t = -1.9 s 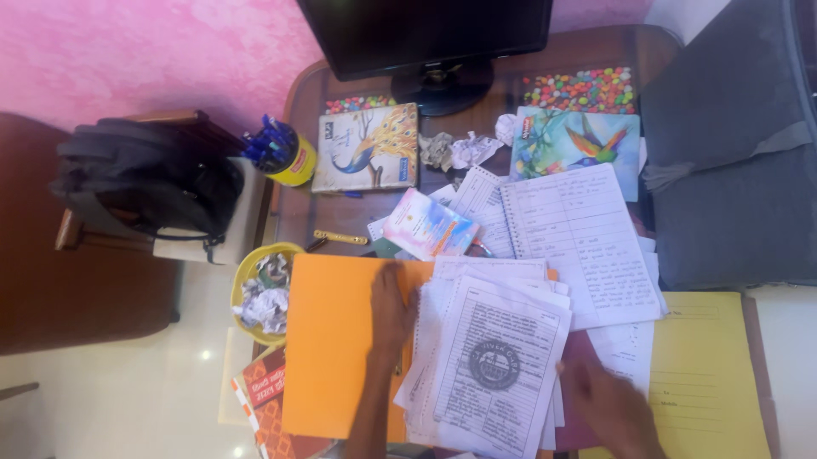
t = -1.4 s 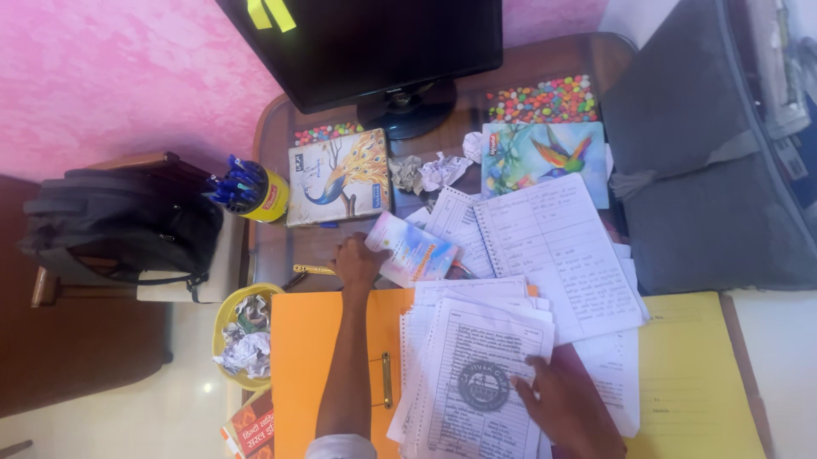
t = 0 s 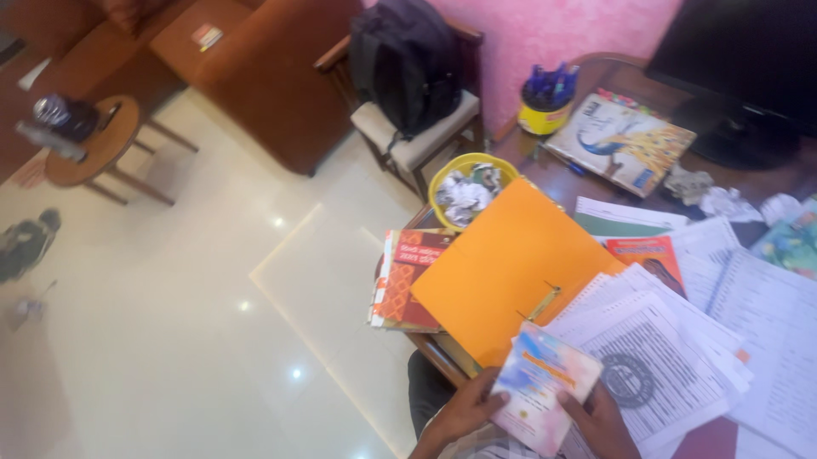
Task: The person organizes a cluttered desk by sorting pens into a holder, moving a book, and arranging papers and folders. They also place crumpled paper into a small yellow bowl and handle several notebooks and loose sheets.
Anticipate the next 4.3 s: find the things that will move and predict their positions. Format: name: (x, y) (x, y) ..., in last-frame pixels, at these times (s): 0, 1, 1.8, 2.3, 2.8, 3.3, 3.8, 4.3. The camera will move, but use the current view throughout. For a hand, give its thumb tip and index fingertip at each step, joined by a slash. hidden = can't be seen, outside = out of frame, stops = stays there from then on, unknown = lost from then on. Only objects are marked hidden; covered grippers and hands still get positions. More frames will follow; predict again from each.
small pastel pink and blue book: (543, 388) (408, 274) (409, 266) (408, 275) (408, 277) (419, 261) (407, 265) (410, 264)
peacock cover notebook: (620, 142) (620, 142) (620, 142) (622, 143) (630, 153) (594, 237) (446, 356) (476, 334)
stack of books with red patterned cover: (402, 278) (402, 278) (402, 278) (402, 278) (402, 278) (402, 278) (402, 278) (392, 261)
left hand: (503, 392)/(505, 372) (387, 285)/(379, 275) (394, 283)/(381, 272) (392, 285)/(379, 270) (392, 285)/(379, 271) (431, 293)/(420, 271) (409, 356)/(403, 325) (400, 285)/(392, 277)
right hand: (561, 393)/(567, 366) (453, 366)/(451, 330) (503, 308)/(489, 292) (658, 190)/(675, 196) (665, 173)/(660, 178) (570, 324)/(568, 310) (506, 376)/(481, 343) (498, 349)/(508, 333)

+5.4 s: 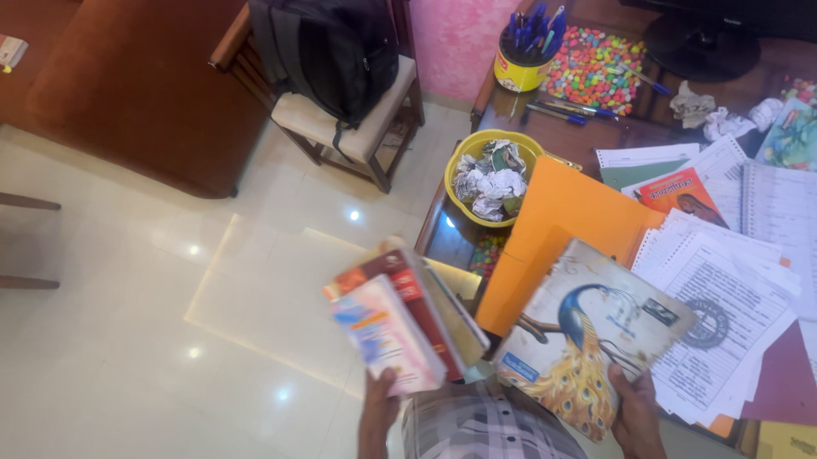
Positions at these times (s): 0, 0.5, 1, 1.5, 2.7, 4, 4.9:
small pastel pink and blue book: (387, 337) (407, 338) (497, 339) (483, 355) (443, 312) (458, 297) (481, 300)
peacock cover notebook: (591, 338) (511, 319) (525, 279) (506, 270) (450, 251) (508, 329) (530, 331)
stack of books with red patterned cover: (419, 303) (443, 310) (537, 310) (511, 312) (469, 274) (492, 273) (510, 279)
orange folder with printed sheets: (581, 229) (581, 229) (581, 229) (581, 229) (581, 229) (702, 316) (793, 392)
left hand: (390, 373)/(387, 345) (399, 371)/(401, 334) (466, 353)/(454, 326) (453, 365)/(442, 316) (421, 318)/(413, 305) (438, 300)/(416, 279) (455, 304)/(431, 274)
right hand: (611, 367)/(619, 345) (529, 321)/(525, 307) (513, 344)/(536, 316) (494, 372)/(533, 330) (460, 321)/(488, 294) (550, 334)/(559, 310) outside

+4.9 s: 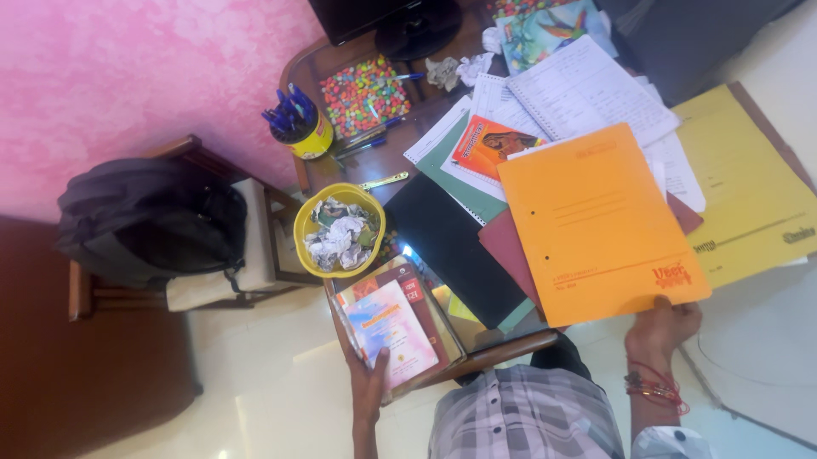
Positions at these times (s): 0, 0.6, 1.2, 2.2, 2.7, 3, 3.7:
small pastel pink and blue book: (391, 334) (409, 319) stops
peacock cover notebook: (443, 325) (460, 292) (460, 292) (460, 292) (460, 292) (460, 292) hidden
orange folder with printed sheets: (600, 227) (598, 223) (561, 207) (630, 265) (619, 211) (778, 180) (753, 197)
maroon folder: (508, 249) (508, 249) (508, 249) (508, 249) (508, 249) (563, 244) (494, 243)
left hand: (383, 351)/(355, 341) (544, 277)/(527, 261) (519, 285)/(504, 273) (519, 280)/(512, 257) (552, 263)/(525, 239) (517, 247)/(472, 234) (461, 259)/(446, 254)
right hand: (662, 291)/(679, 282) (644, 248)/(691, 224) (651, 254)/(654, 234) (686, 242)/(680, 210) (698, 234)/(700, 233) (815, 229)/(815, 231) (719, 238)/(725, 225)

